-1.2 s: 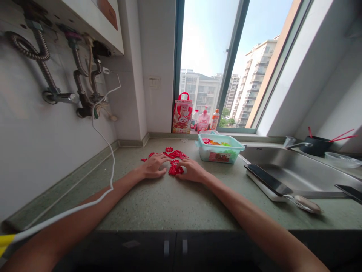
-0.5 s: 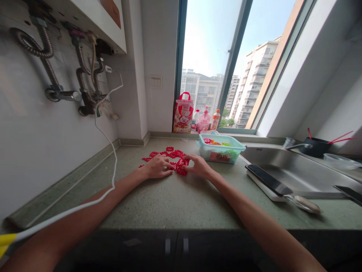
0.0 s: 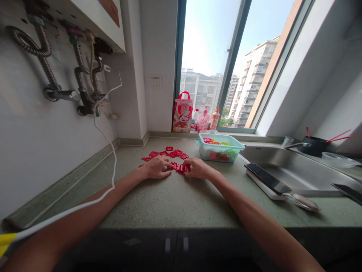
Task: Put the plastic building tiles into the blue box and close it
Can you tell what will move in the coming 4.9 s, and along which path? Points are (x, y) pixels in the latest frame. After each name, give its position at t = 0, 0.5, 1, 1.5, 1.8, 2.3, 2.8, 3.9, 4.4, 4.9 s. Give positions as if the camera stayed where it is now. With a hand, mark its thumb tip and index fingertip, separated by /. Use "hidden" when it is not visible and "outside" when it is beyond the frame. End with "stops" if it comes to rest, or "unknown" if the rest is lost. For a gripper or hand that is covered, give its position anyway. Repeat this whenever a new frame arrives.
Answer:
bunch of red plastic tiles: (183, 168) (175, 165) (197, 142) hidden hidden hidden hidden hidden hidden hidden
bunch of red plastic tiles: hidden (176, 166) (176, 166) (176, 166) (175, 167) (170, 170) (182, 160) (175, 166) (189, 156) hidden
left hand: (171, 171)/(173, 169) (149, 156)/(152, 152) (165, 166)/(167, 158) (165, 165)/(168, 159) (165, 165)/(167, 159) (165, 164)/(169, 160) (168, 166)/(171, 161) (157, 159)/(160, 159) (164, 166)/(160, 167) (167, 166)/(164, 167)
right hand: (186, 174)/(184, 170) (177, 169)/(176, 165) (198, 148)/(197, 144) (198, 150)/(198, 147) (176, 172)/(173, 169) (172, 172)/(170, 166) (182, 165)/(181, 161) (177, 169)/(174, 164) (189, 159)/(185, 155) (214, 138)/(217, 134)

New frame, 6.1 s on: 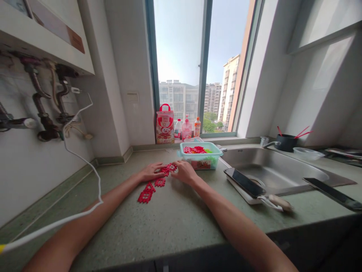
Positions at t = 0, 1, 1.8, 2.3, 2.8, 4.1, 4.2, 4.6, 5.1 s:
bunch of red plastic tiles: (173, 166) (166, 177) hidden hidden hidden hidden hidden hidden hidden
bunch of red plastic tiles: (160, 182) (160, 182) (160, 182) (160, 182) (164, 199) hidden hidden hidden hidden
bunch of red plastic tiles: (146, 195) (146, 195) (146, 195) (146, 195) (146, 195) (146, 195) (146, 195) (150, 216) (161, 194)
bunch of red plastic tiles: (160, 170) (146, 184) (146, 180) (140, 168) (145, 180) (140, 184) (140, 184) (139, 179) (141, 177)
left hand: (164, 174)/(166, 167) (150, 186)/(153, 180) (152, 183)/(153, 178) (143, 171)/(141, 168) (148, 182)/(147, 176) (139, 193)/(145, 185) (141, 191)/(145, 184) (144, 186)/(145, 178) (145, 181)/(144, 177)
right hand: (171, 172)/(171, 166) (168, 179)/(167, 178) (186, 153)/(186, 149) (157, 185)/(156, 182) (165, 199)/(162, 198) (201, 146)/(203, 146) (191, 150)/(191, 149) (137, 235)/(132, 221) (149, 212)/(144, 189)

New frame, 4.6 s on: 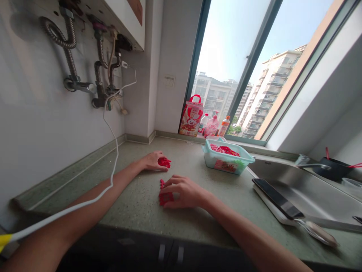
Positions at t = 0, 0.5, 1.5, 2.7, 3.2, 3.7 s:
light blue plastic box: (227, 158) (227, 158) (227, 158) (225, 156) (199, 160) (200, 161)
bunch of red plastic tiles: (165, 196) (179, 180) (181, 171) hidden hidden hidden
bunch of red plastic tiles: (164, 162) (166, 160) (163, 156) (163, 155) (191, 132) hidden
left hand: (168, 169)/(168, 162) (168, 165)/(168, 161) (166, 159)/(165, 157) (165, 158)/(165, 157) (196, 135)/(194, 134) (186, 149)/(189, 140)
right hand: (165, 210)/(160, 197) (175, 194)/(171, 172) (180, 176)/(179, 178) (236, 153)/(233, 150) (214, 153)/(209, 153) (221, 149)/(217, 145)

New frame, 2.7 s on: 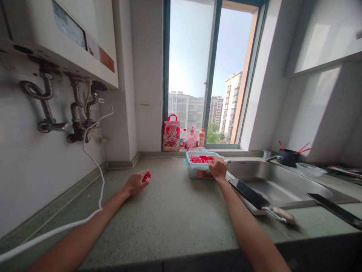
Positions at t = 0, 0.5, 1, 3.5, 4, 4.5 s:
light blue plastic box: (203, 165) (179, 174) (180, 175) (163, 190) stops
white box lid with blue handle: (197, 150) (197, 150) (197, 150) (161, 168) (163, 169) (163, 173)
bunch of red plastic tiles: (147, 177) (169, 150) hidden hidden hidden hidden
left hand: (149, 179)/(149, 178) (173, 152)/(172, 150) (168, 166)/(170, 157) (138, 164)/(150, 166) (142, 167)/(148, 163) (141, 167)/(144, 156)
right hand: (211, 161)/(209, 158) (192, 164)/(188, 165) (197, 160)/(194, 157) (180, 172)/(175, 173) (185, 167)/(176, 169) (183, 173)/(176, 176)

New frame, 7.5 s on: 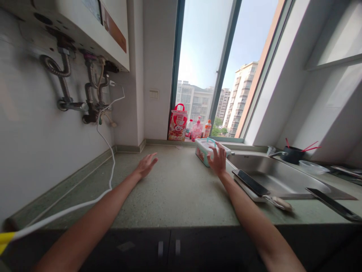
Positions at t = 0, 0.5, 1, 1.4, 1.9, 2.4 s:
left hand: (157, 159)/(157, 154) (159, 161)/(160, 157) (159, 161)/(159, 160) stops
right hand: (208, 156)/(208, 150) (225, 179)/(225, 165) (242, 180)/(250, 167) (247, 178)/(253, 171) (259, 185)/(252, 184) (249, 178)/(253, 184)

